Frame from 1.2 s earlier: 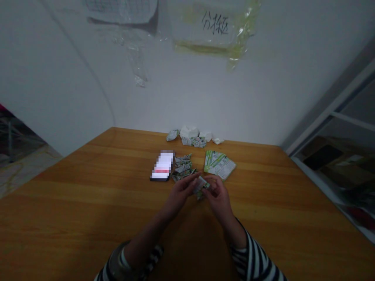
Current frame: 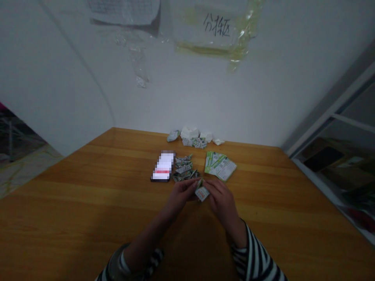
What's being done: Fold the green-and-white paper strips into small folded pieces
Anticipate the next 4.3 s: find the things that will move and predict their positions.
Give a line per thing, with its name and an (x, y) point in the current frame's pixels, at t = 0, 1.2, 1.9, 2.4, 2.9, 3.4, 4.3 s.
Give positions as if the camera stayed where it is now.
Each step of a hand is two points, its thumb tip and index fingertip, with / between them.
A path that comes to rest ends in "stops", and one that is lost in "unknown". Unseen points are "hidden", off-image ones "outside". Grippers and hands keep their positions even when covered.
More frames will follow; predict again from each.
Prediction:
left hand: (200, 184)/(202, 180) (202, 187)/(202, 185) (201, 189)/(206, 185) (202, 195)/(205, 189) (202, 185)/(201, 186) (200, 185)/(197, 181) (203, 190)/(203, 187)
right hand: (211, 192)/(201, 183) (207, 188)/(202, 180) (209, 191)/(204, 185) (209, 193)/(207, 190) (210, 187)/(210, 191) (209, 185)/(211, 182) (202, 191)/(201, 184)

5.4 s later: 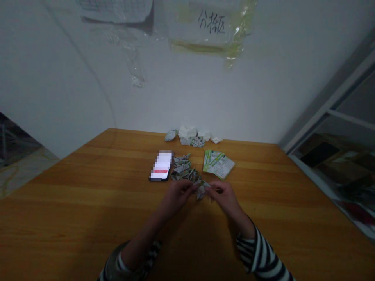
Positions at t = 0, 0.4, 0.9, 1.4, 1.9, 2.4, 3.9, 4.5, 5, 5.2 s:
green-and-white paper strip: (202, 187) (204, 191) (200, 194) (201, 193) (202, 194) (203, 192) (199, 186) (202, 185) (198, 189) (201, 189)
left hand: (198, 187)/(199, 194) (199, 189)/(204, 190) (199, 185)/(206, 200) (202, 190)/(203, 198) (203, 190)/(202, 202) (203, 190)/(203, 202) (195, 191)/(201, 175) (204, 190)/(206, 181) (202, 193)/(204, 190) (201, 191)/(206, 195)
right hand: (206, 188)/(205, 192) (208, 189)/(206, 188) (206, 191)/(204, 192) (205, 185)/(204, 191) (204, 186)/(205, 194) (205, 187)/(208, 192) (201, 194)/(197, 179) (207, 188)/(201, 188) (200, 189)/(198, 186) (203, 187)/(200, 189)

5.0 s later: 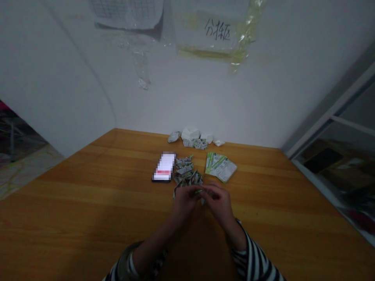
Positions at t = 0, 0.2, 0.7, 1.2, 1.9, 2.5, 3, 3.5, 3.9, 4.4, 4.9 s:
green-and-white paper strip: (200, 191) (203, 192) (203, 189) (205, 188) (208, 187) (209, 187) (206, 189) (206, 189) (207, 191) (208, 187) (205, 190)
left hand: (204, 195)/(206, 193) (204, 193)/(208, 197) (202, 190)/(202, 198) (203, 189)/(204, 199) (204, 189)/(206, 189) (198, 190)/(205, 190) (204, 195)/(204, 192) (204, 187)/(198, 189) (202, 195)/(204, 197) (205, 189)/(197, 187) (203, 192)/(199, 193)
right hand: (203, 191)/(201, 188) (205, 189)/(202, 191) (203, 189)/(202, 190) (206, 188)/(206, 189) (208, 187)/(208, 188) (217, 184)/(216, 183) (209, 194)/(207, 185) (207, 190)/(209, 191) (210, 196)/(208, 197) (212, 189)/(212, 185) (209, 194)/(209, 195)

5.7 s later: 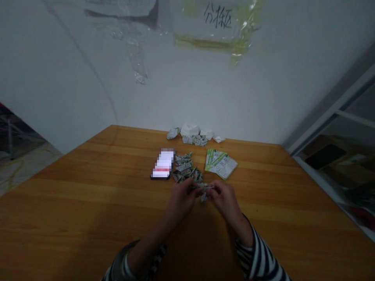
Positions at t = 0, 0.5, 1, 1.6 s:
left hand: (201, 190)/(198, 193) (199, 183)/(198, 182) (201, 183)/(199, 178) (196, 180)/(197, 186)
right hand: (209, 190)/(208, 193) (203, 189)/(205, 180) (209, 181)/(205, 176) (219, 177)/(215, 166)

